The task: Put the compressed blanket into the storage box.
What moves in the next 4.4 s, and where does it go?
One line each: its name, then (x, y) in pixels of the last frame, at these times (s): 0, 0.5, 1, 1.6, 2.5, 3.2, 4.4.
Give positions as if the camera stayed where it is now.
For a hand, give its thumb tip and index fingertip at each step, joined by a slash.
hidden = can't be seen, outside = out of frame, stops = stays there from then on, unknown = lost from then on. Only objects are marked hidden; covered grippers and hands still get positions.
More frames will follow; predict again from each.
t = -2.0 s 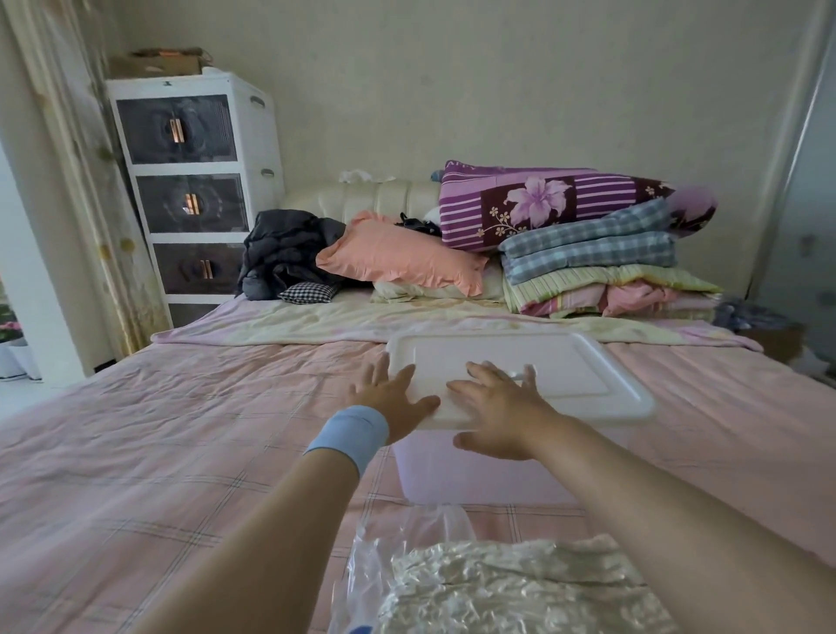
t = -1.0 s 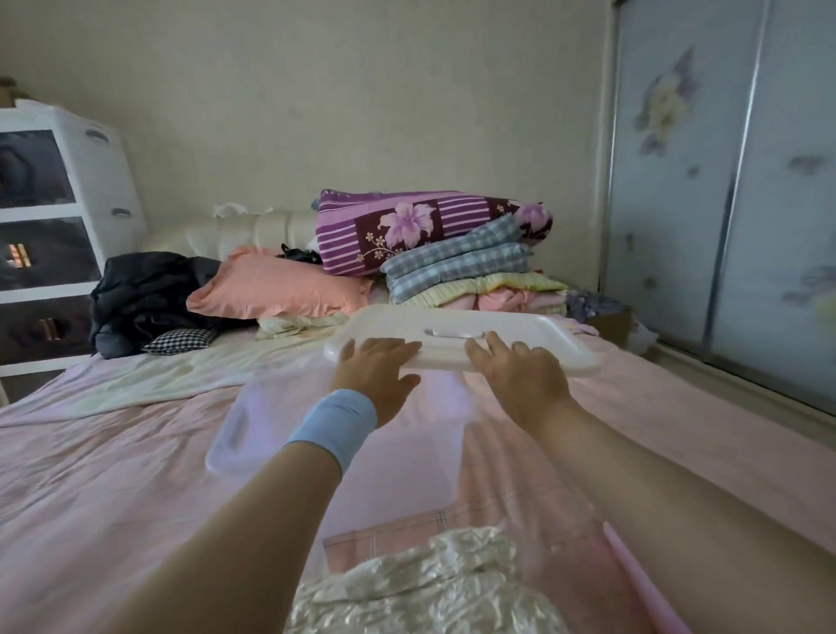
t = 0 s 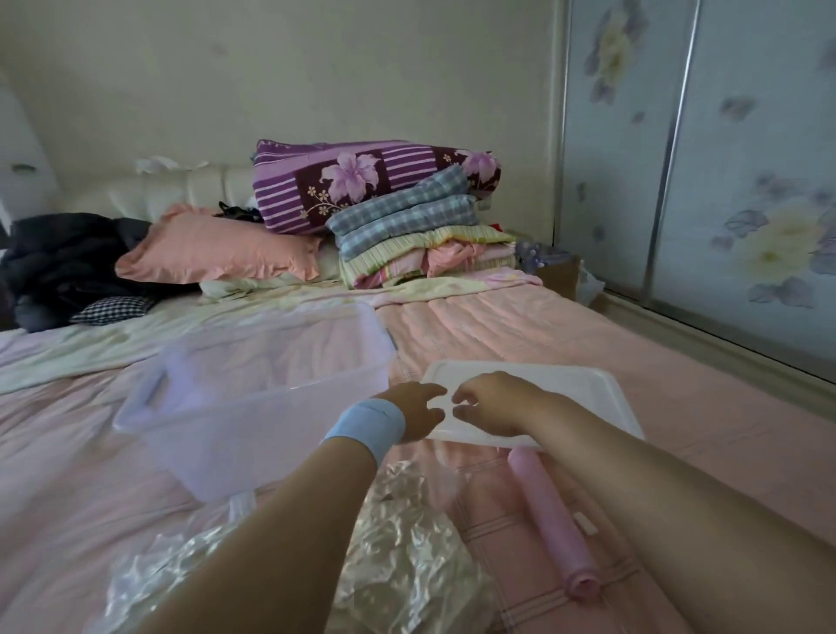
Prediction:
translucent lilac storage box: (261, 399) (261, 399) (261, 399) (261, 399) (261, 399) (235, 385) (256, 404)
cream blanket in vacuum bag: (333, 569) (319, 601) (329, 579) (245, 496) (264, 349) (237, 337) (223, 560)
left hand: (442, 407)/(442, 383) (235, 595)/(225, 513) (226, 589)/(151, 558) (100, 547)/(48, 493) (198, 342)/(173, 335) (184, 382)/(195, 333) (149, 559)/(202, 512)
right hand: (452, 408)/(452, 401) (309, 592)/(318, 488) (330, 543)/(422, 471) (309, 465)/(360, 388) (311, 308)/(348, 294) (262, 315)/(295, 293) (351, 361)/(384, 327)

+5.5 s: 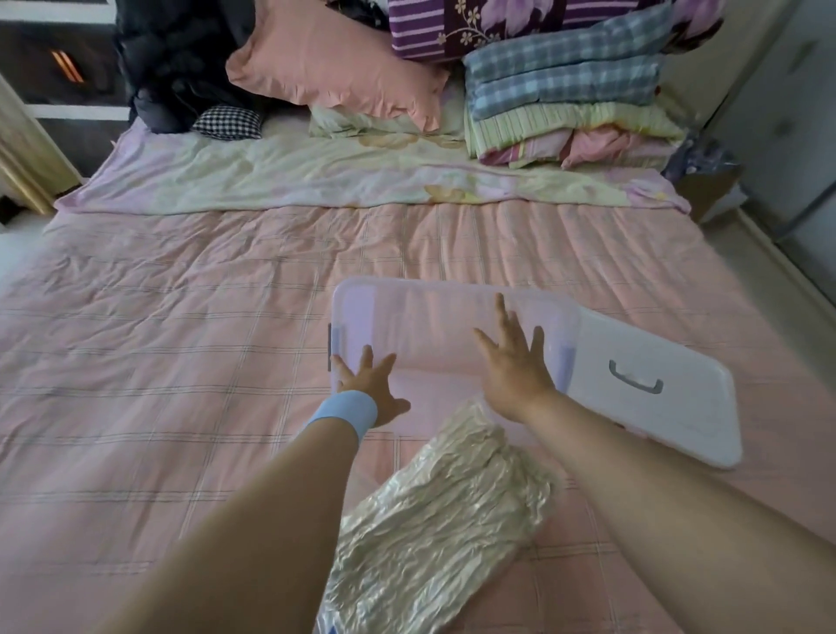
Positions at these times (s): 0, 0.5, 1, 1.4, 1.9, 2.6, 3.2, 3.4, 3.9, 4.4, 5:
translucent lilac storage box: (451, 356) (453, 324) (445, 303) stops
cream blanket in vacuum bag: (431, 529) (431, 529) (431, 529) (418, 505) (445, 515) (506, 549) (477, 484) (482, 483) (507, 474) (682, 275) (491, 209)
left hand: (406, 401)/(390, 351) (398, 399)/(396, 339) (373, 339)/(375, 311) (389, 484)/(363, 429) (412, 508)/(393, 458) (444, 549)/(440, 484) (418, 497)/(367, 510) (416, 484)/(366, 489) (427, 490)/(382, 452) (467, 315)/(401, 284) (410, 249)/(386, 223)
right hand: (502, 370)/(478, 319) (489, 405)/(481, 365) (523, 353)/(500, 318) (431, 441)/(397, 402) (473, 475)/(456, 446) (525, 532)/(512, 504) (469, 533)/(433, 477) (489, 538)/(455, 467) (541, 510)/(504, 439) (637, 417)/(586, 326) (522, 324)/(501, 267)

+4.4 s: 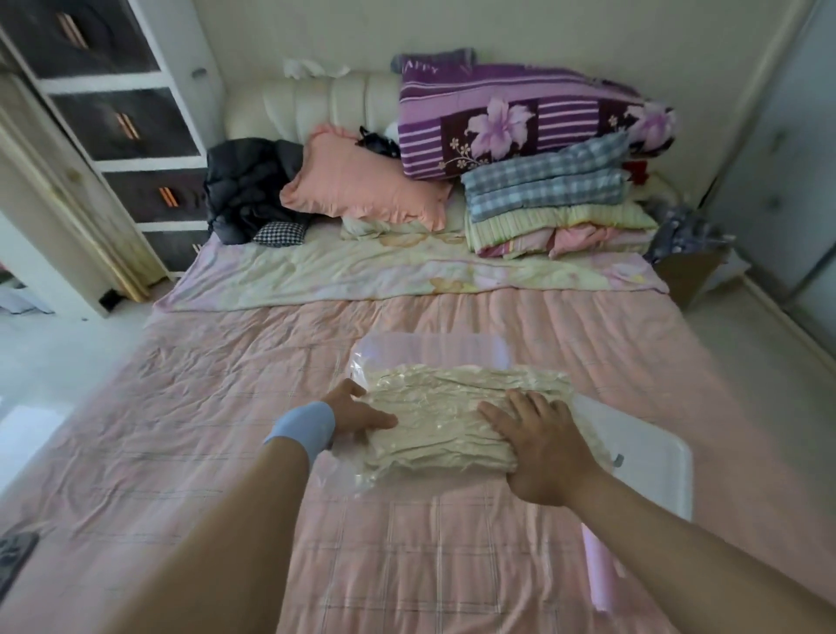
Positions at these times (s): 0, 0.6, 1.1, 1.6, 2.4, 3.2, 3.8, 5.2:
cream blanket in vacuum bag: (460, 418) (437, 347) (431, 358) (413, 346) (412, 374) (412, 385) (424, 393) (434, 415)
left hand: (399, 419)/(367, 395) (391, 355)/(377, 333) (422, 402)/(421, 367) (378, 382)/(396, 365) (419, 400)/(425, 350) (351, 380)/(345, 360) (369, 419)/(385, 381) (390, 438)/(395, 391)
right hand: (512, 487)/(490, 422) (475, 410)/(461, 365) (469, 368)/(489, 350) (466, 362)/(470, 341) (469, 425)/(456, 354) (378, 429)/(381, 376) (402, 428)/(399, 392) (440, 431)/(428, 388)

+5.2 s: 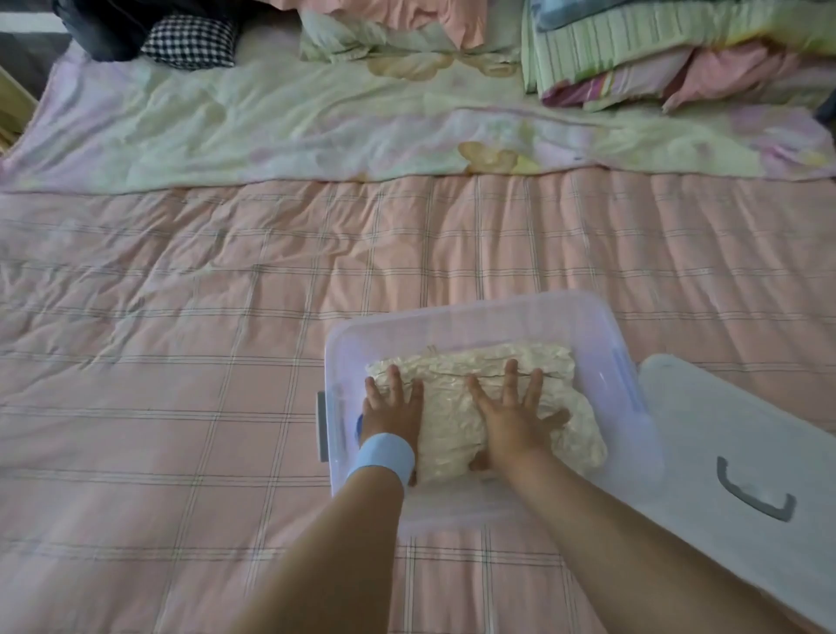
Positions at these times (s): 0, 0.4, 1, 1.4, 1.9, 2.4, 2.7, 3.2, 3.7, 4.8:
white box lid with gray handle: (752, 486) (752, 486) (752, 486) (752, 486) (752, 486) (752, 486) (752, 486) (752, 486) (766, 489) (600, 383)
translucent lilac storage box: (486, 412) (486, 412) (486, 412) (486, 412) (486, 412) (486, 412) (479, 433) (491, 466) stops
cream blanket in vacuum bag: (477, 412) (479, 410) (464, 414) (470, 412) (477, 409) (470, 417) (482, 432) (516, 466) stops
left hand: (405, 464)/(411, 375) (422, 466)/(416, 374) (485, 449)/(510, 362) (465, 449)/(479, 358) (398, 460)/(416, 362) (454, 442)/(449, 382) (569, 447)/(554, 399) (816, 461)/(791, 405) (749, 551)/(747, 472) (691, 531)/(663, 389)
right hand: (491, 451)/(471, 372) (498, 451)/(472, 375) (556, 424)/(516, 354) (551, 424)/(517, 350) (505, 451)/(467, 359) (538, 418)/(519, 394) (630, 432)/(637, 374) (803, 505)/(786, 448) (816, 606)/(793, 506) (709, 522)/(662, 448)

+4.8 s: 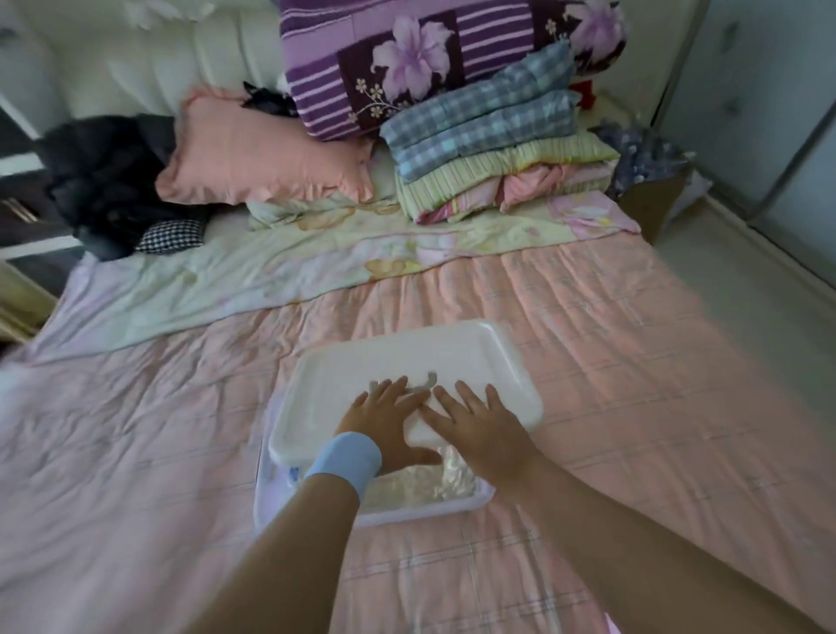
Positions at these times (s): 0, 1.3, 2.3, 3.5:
white box lid with gray handle: (405, 390) (368, 446) (380, 443) (370, 444)
left hand: (441, 453)/(425, 381) (435, 482)/(426, 403) (304, 448)/(294, 413) (305, 460)/(266, 428)
right hand: (481, 457)/(443, 418) (469, 436)/(495, 408) (326, 500)/(326, 430) (400, 437)/(413, 392)

